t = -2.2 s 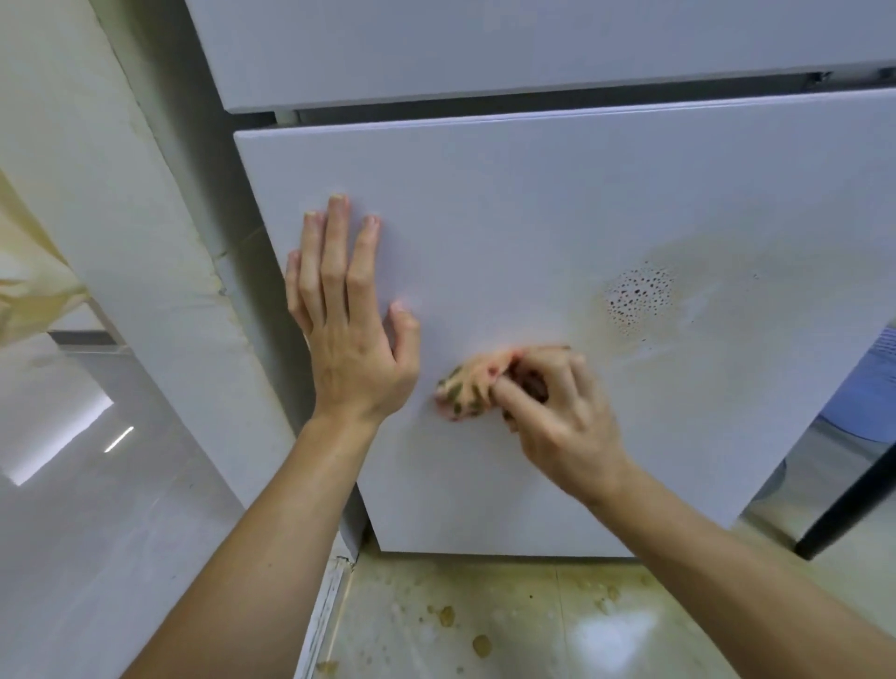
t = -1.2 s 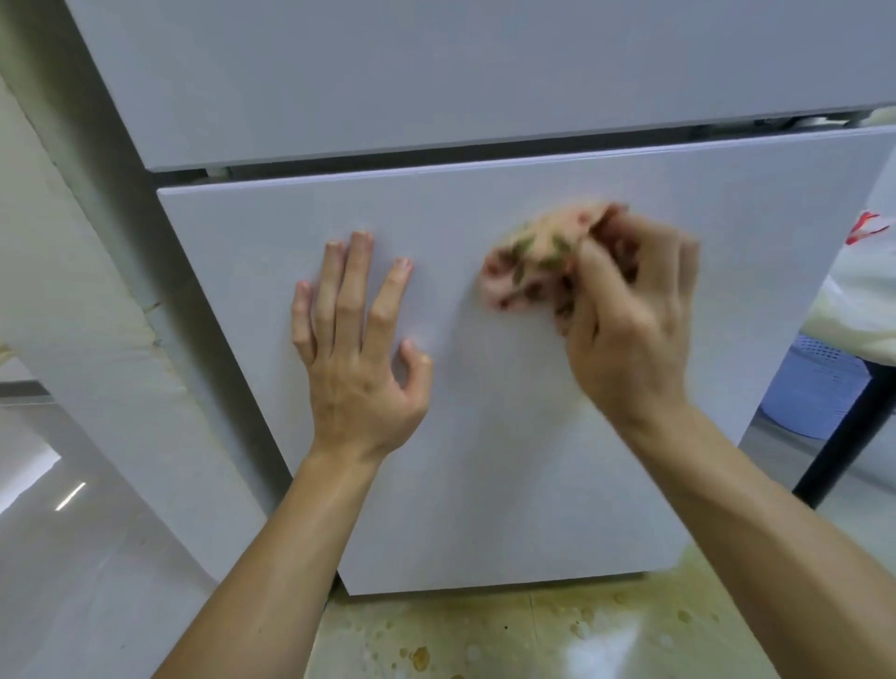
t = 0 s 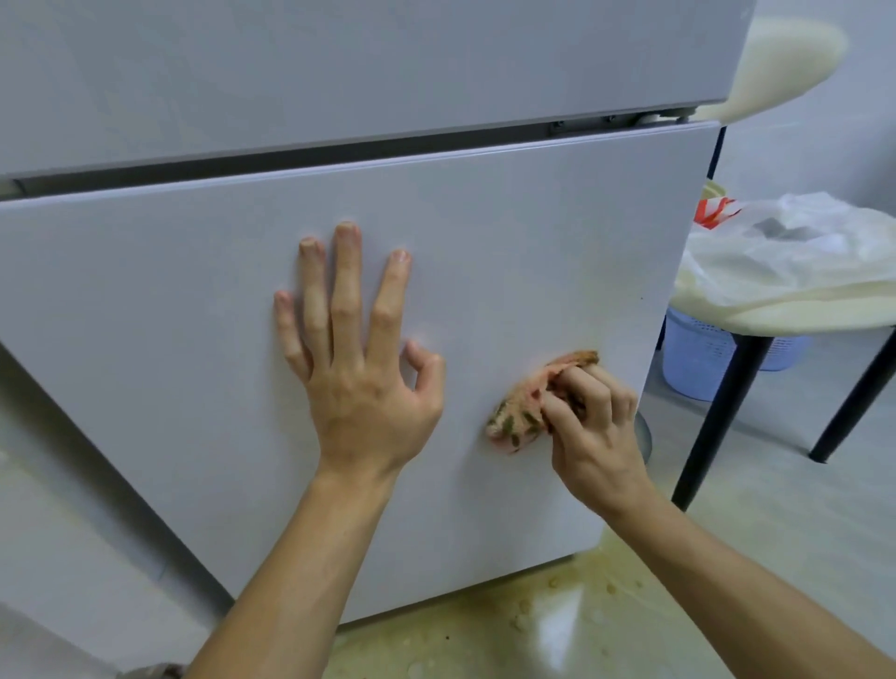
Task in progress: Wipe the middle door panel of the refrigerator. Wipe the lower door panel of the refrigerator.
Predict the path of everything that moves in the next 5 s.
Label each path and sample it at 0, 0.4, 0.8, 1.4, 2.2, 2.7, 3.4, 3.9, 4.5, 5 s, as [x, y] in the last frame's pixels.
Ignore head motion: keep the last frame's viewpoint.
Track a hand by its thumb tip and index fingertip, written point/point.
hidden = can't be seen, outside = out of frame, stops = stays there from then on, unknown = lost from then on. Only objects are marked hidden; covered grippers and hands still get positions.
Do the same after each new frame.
pink floral cleaning cloth: [533, 402] [599, 237] [592, 374] [626, 396] [475, 392] [524, 355] [580, 291] [396, 365] [246, 473] [282, 479]
left hand: [401, 333]/[382, 247] [421, 335]/[434, 246] [453, 332]/[451, 249] [456, 332]/[452, 249] [389, 348]/[371, 262] [383, 347]/[364, 269] [377, 346]/[365, 273] [351, 362]/[362, 315] [250, 354]/[303, 372] [215, 329]/[284, 357]
right hand: [563, 400]/[541, 391] [653, 260]/[629, 220] [625, 374]/[612, 344] [628, 406]/[634, 373] [503, 387]/[513, 374] [553, 366]/[550, 328] [597, 301]/[606, 273] [409, 368]/[421, 316] [305, 343]/[308, 343] [401, 211]/[403, 310]

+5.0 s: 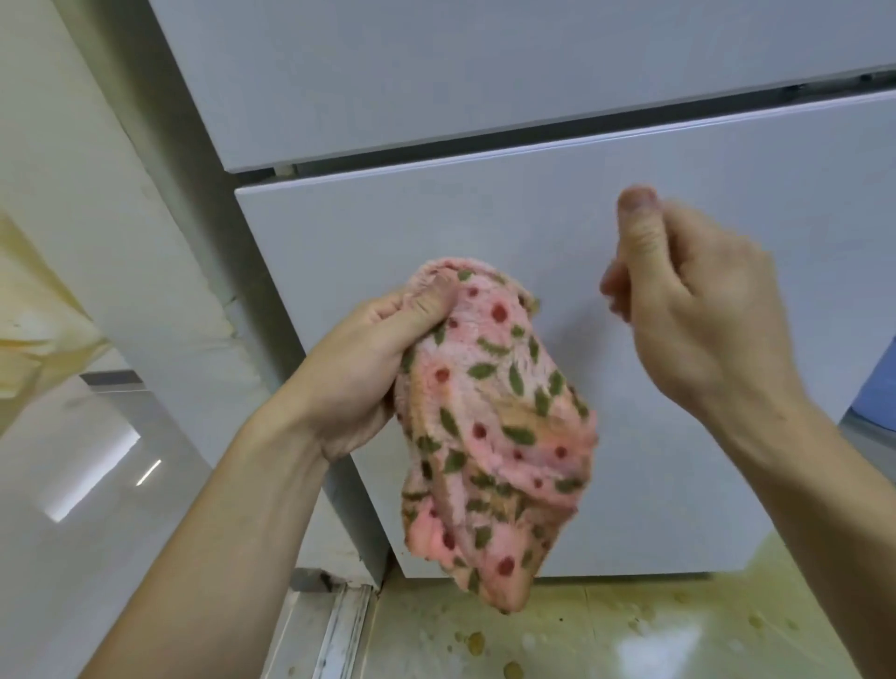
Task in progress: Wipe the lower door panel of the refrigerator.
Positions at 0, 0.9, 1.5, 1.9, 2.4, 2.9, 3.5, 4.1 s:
pink floral cleaning cloth: [490, 427] [505, 373] [472, 376] [441, 367] [394, 350] [418, 497] [379, 462] [437, 372]
left hand: [452, 289]/[491, 320] [416, 289]/[404, 260] [419, 325]/[392, 343] [384, 344]/[359, 335] [278, 353]/[229, 299] [265, 372]/[211, 330] [260, 383]/[218, 335] [300, 387]/[274, 334]
right hand: [644, 183]/[611, 284] [528, 267]/[579, 233] [521, 304]/[529, 304] [435, 382]/[419, 350] [347, 391]/[353, 326] [452, 525]/[396, 489] [393, 491]/[352, 458] [428, 408]/[417, 363]

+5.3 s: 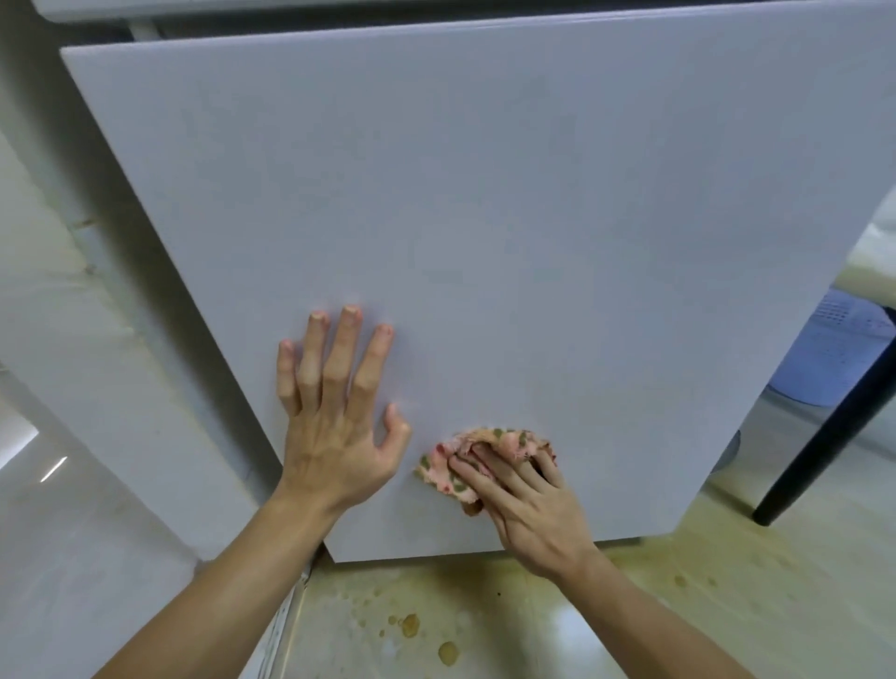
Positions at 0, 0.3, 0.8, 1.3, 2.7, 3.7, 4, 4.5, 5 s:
pink floral cleaning cloth: [484, 459] [541, 276] [530, 468] [602, 363] [788, 268] [690, 290] [612, 460] [526, 428] [545, 323]
left hand: [386, 396]/[375, 319] [388, 395]/[383, 318] [416, 400]/[431, 326] [459, 394]/[473, 331] [541, 407]/[537, 339] [532, 371]/[533, 305] [492, 408]/[490, 344] [453, 423]/[434, 352] [372, 423]/[375, 364]
right hand: [484, 487]/[460, 446] [511, 320]/[543, 249] [546, 497]/[510, 459] [592, 399]/[586, 345] [758, 319]/[800, 256] [646, 326]/[691, 262] [586, 489]/[586, 441] [507, 451]/[501, 410] [517, 364]/[536, 303]

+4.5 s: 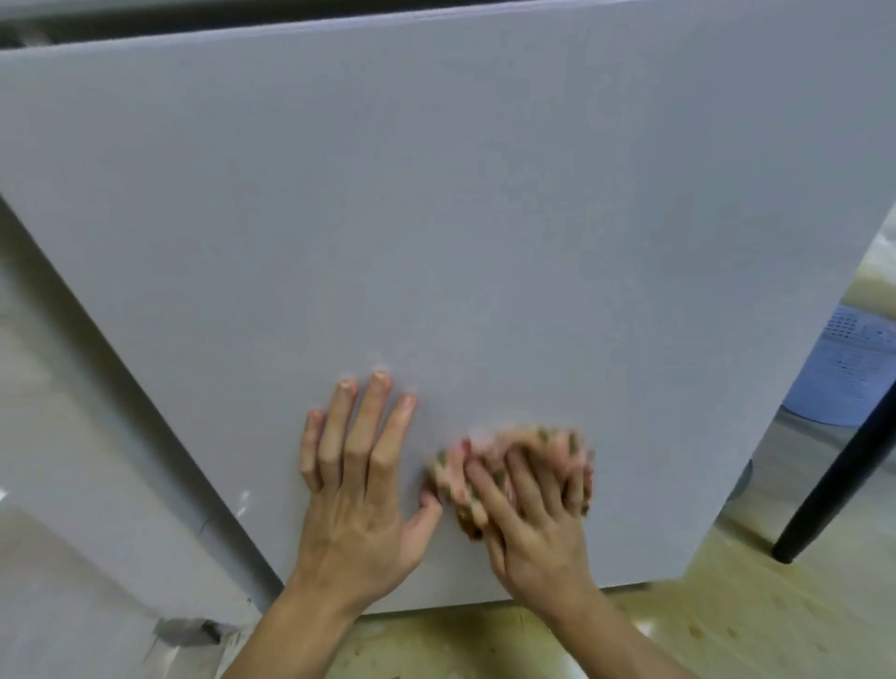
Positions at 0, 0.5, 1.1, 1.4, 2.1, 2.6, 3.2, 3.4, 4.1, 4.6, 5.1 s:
pink floral cleaning cloth: [507, 470] [519, 353] [431, 571] [356, 484] [328, 505] [336, 600] [388, 608] [394, 513] [435, 566] [493, 609] [548, 469]
left hand: [424, 467]/[393, 390] [332, 469]/[329, 405] [291, 503]/[287, 447] [246, 483]/[235, 424] [255, 484]/[209, 428] [257, 475]/[199, 417] [252, 472]/[213, 423] [260, 482]/[256, 428] [319, 495]/[298, 434] [353, 499]/[345, 443] [423, 496]/[396, 438]
right hand: [488, 496]/[477, 452] [491, 399]/[507, 332] [467, 595]/[401, 562] [358, 506]/[321, 474] [338, 531]/[282, 508] [363, 620]/[328, 596] [423, 639]/[387, 613] [449, 541]/[384, 511] [485, 597]/[428, 565] [541, 642]/[508, 616] [547, 505]/[533, 462]

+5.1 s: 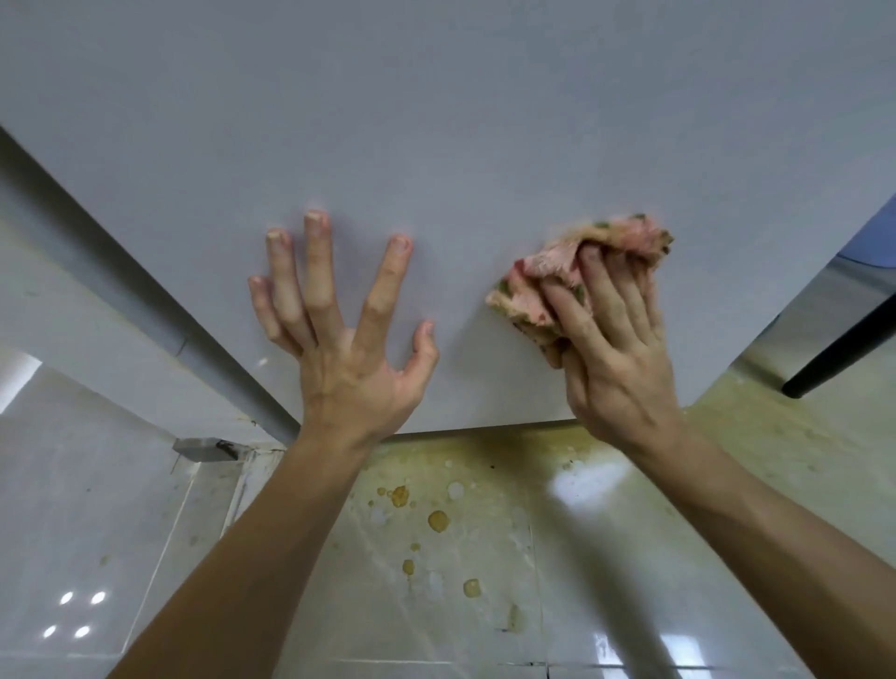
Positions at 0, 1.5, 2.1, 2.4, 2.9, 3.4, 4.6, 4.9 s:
pink floral cleaning cloth: [571, 277] [713, 288] [692, 360] [726, 323] [692, 314] [684, 218] [663, 279] outside
left hand: [422, 311]/[385, 233] [514, 301]/[547, 200] [505, 303]/[554, 208] [507, 302]/[555, 210] [502, 301]/[549, 209] [494, 257]/[515, 153] [480, 202]/[484, 67] [475, 210]/[472, 60]
right hand: [564, 322]/[554, 267] [676, 333]/[734, 261] [663, 382]/[746, 340] [689, 355]/[796, 304] [636, 334]/[743, 290] [596, 275]/[670, 171] [593, 305]/[642, 228] [670, 91]/outside

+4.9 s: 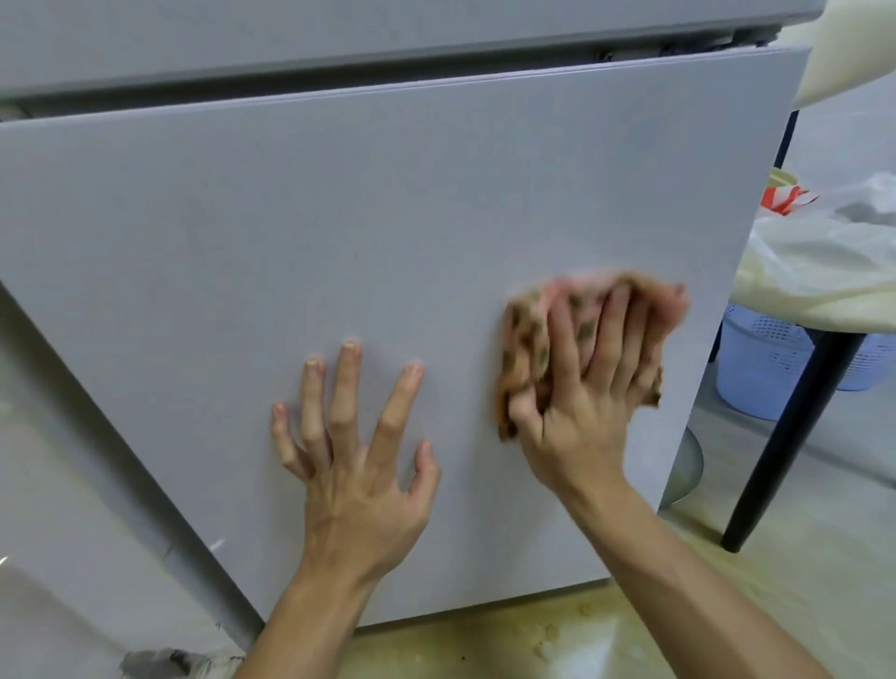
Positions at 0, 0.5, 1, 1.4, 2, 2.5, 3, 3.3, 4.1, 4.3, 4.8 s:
pink floral cleaning cloth: [582, 336] [625, 190] [619, 364] [565, 177] [471, 348] [435, 451] [448, 272] [406, 208] [402, 110] [349, 250] [373, 331]
left hand: [416, 438]/[405, 364] [397, 429]/[372, 352] [376, 400]/[345, 328] [344, 403]/[304, 320] [340, 398]/[297, 317] [308, 398]/[277, 314] [317, 403]/[278, 319] [298, 425]/[242, 331] [247, 395]/[225, 324] [218, 405]/[180, 325] [222, 404]/[169, 326]
right hand: [525, 370]/[563, 291] [568, 213]/[629, 136] [560, 378]/[618, 310] [506, 192]/[555, 99] [436, 381]/[423, 310] [412, 488]/[387, 439] [419, 303]/[421, 214] [374, 257]/[371, 160] [368, 154]/[374, 42] [332, 292]/[291, 209] [363, 363]/[315, 301]

